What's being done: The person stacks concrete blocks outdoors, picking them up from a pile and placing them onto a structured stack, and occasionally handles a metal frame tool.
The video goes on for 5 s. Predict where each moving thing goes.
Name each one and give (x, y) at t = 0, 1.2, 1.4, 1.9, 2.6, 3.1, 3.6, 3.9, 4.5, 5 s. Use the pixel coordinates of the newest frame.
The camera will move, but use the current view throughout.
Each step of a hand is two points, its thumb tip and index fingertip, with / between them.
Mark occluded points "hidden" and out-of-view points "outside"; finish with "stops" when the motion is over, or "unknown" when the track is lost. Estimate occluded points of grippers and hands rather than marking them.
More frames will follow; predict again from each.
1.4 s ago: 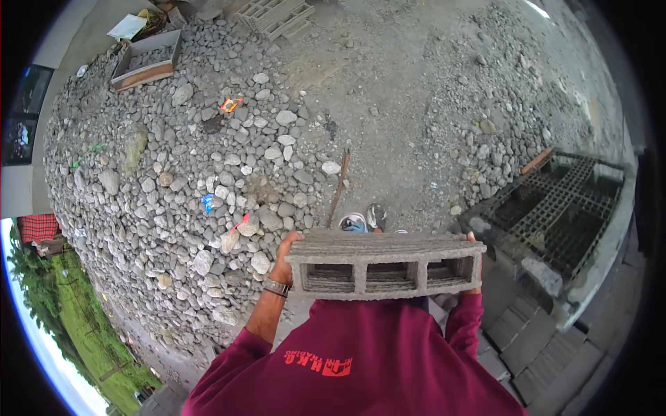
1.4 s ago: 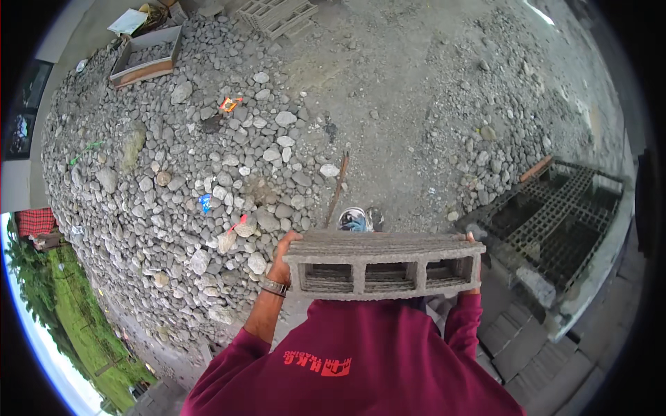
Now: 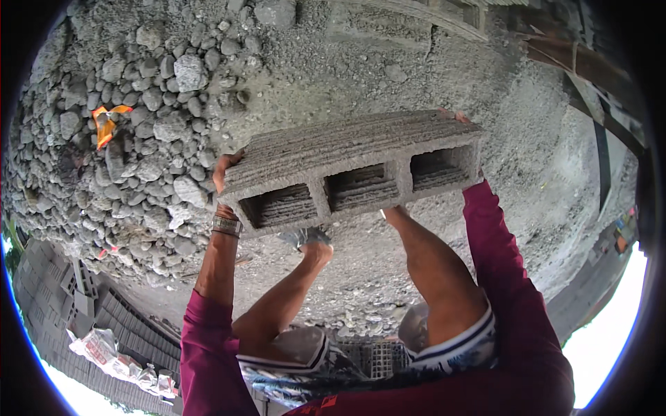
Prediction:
grey three-hole concrete block: (352, 172) (361, 133) (362, 131) (354, 129) (417, 0) outside outside outside outside outside
left hand: (237, 162)/(239, 160) (303, 180)/(309, 152) (304, 178)/(306, 151) (287, 177)/(296, 156) (331, 15)/outside (318, 0)/outside outside outside outside outside
right hand: (462, 117)/(438, 110) (422, 165)/(424, 138) (417, 155)/(412, 136) (415, 160)/(410, 144) (482, 52)/(478, 31) (460, 34)/(460, 17) (538, 44)/(524, 23) (536, 33)/(509, 2) (527, 27)/(503, 2) (530, 26)/(503, 3)

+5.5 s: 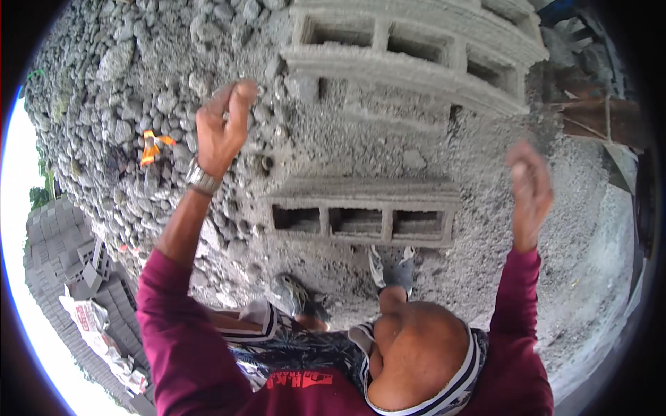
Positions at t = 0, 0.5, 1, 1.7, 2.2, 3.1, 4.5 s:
grey three-hole concrete block: (358, 213) (358, 213) (359, 206) (420, 40) (424, 45) (424, 45) hidden
grey three-hole concrete block: hidden hidden hidden (369, 204) (369, 204) (369, 204) (428, 37)
left hand: (250, 93)/(256, 88) (305, 241)/(306, 222) (304, 240)/(303, 219) (335, 62)/(336, 35) (292, 25)/outside (289, 130)/(285, 116) (333, 48)/(340, 24)
right hand: (514, 172)/(517, 148) (409, 244)/(407, 228) (418, 238)/(424, 225) (486, 97)/(492, 77) (560, 91)/(559, 58) (493, 187)/(502, 170) (499, 91)/(504, 68)

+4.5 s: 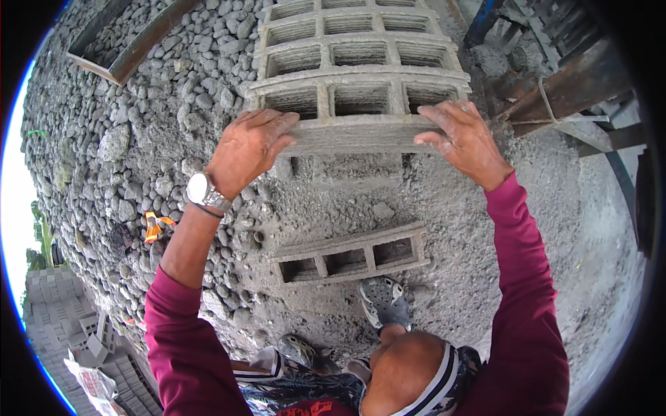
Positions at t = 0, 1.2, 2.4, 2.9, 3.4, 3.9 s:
grey three-hole concrete block: (360, 107) (344, 102) stops
grey three-hole concrete block: (349, 258) (349, 258) (347, 260) (349, 265) (282, 346) (261, 374)
left hand: (289, 136)/(291, 116) (203, 110)/(220, 99) (295, 262)/(287, 268) (290, 278)/(293, 274) (220, 347)/(224, 351) (178, 344)/(182, 344)
right hand: (426, 132)/(426, 110) (505, 105)/(489, 88) (410, 245)/(416, 241) (412, 256)/(423, 248) (356, 346)/(383, 322) (371, 395)/(400, 374)

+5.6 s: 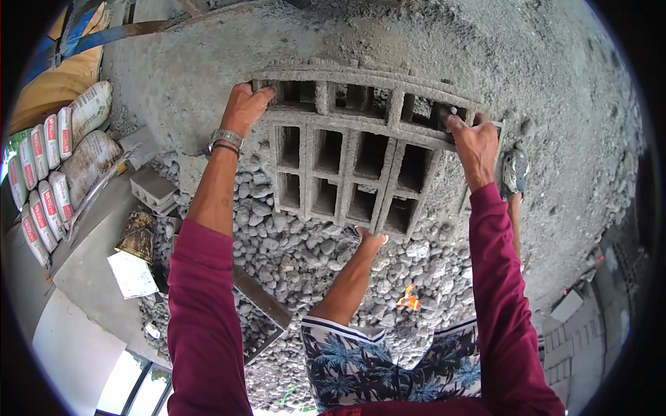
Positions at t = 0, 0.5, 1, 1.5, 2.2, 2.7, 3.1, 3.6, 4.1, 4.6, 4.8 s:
thin metal frame: (485, 147) (485, 147) (485, 147) (485, 147) (485, 147) (485, 147) (485, 147) (485, 147) (485, 147) (480, 170) (477, 170)
left hand: (273, 90)/(261, 101) (271, 90)/(259, 102) (290, 129)/(285, 96) (299, 119)/(300, 98) (288, 114)/(298, 99) (286, 115)/(299, 96) (289, 113)/(297, 94) (269, 75)/(273, 55) (276, 128)/(266, 102) (448, 269)/(445, 261) (454, 266)/(451, 258)
right hand: (450, 117)/(471, 117) (445, 113)/(469, 113) (418, 145)/(436, 116) (416, 133)/(416, 121) (419, 125)/(418, 122) (424, 129)/(418, 120) (421, 125)/(414, 116) (418, 126)/(413, 116) (447, 187)/(449, 176) (496, 128)/(495, 118) (495, 126)/(493, 116)

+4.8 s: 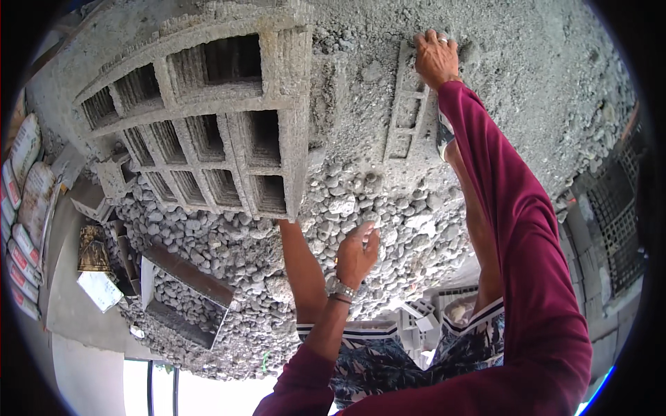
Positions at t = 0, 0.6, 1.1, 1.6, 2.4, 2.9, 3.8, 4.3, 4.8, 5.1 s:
thin metal frame: (407, 106) (442, 234) (350, 272) (157, 75) (157, 75) (156, 73) hidden hidden hidden hidden
left hand: (376, 234)/(372, 223) (389, 209)/(373, 200) (227, 219)/(218, 206) (87, 96)/(80, 93) (118, 127)/(113, 106) (116, 124)/(111, 99) outside unknown
right hand: (422, 51)/(420, 39) (460, 259)/(466, 247) (550, 259)/(541, 226) (275, 45)/(314, 56) (253, 103)/(244, 77) (257, 95)/(246, 66) (509, 357)/(505, 352) (388, 380)/(383, 376) (411, 354)/(404, 353) (464, 355)/(460, 352)

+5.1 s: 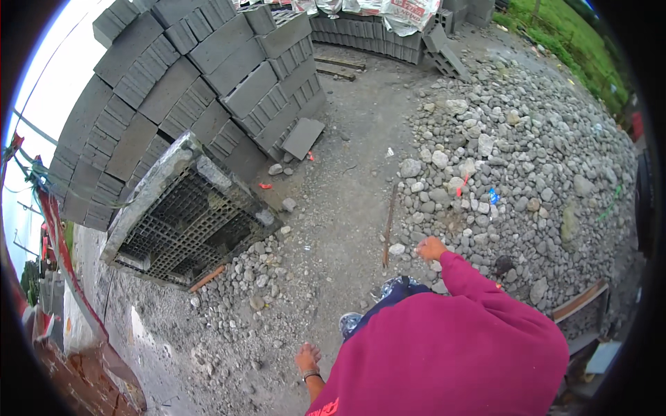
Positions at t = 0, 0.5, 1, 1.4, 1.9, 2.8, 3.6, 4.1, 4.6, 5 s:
left hand: (306, 346)/(309, 346) (311, 273)/(312, 276) (304, 108)/(305, 113) (332, 76)/(332, 80) (335, 29)/(334, 33) (259, 11)/(256, 14) (235, 20)/(233, 23) (225, 25)/(223, 28) (201, 29)/(199, 31) (184, 39)/(181, 42)
right hand: (414, 251)/(417, 254) (442, 202)/(440, 206) (413, 165)/(413, 169) (414, 114)/(414, 117) (382, 34)/(385, 37) (296, 8)/(297, 10) (266, 10)/(268, 12) (234, 16)/(235, 18) (227, 18)/(229, 20) (219, 21)/(221, 22)

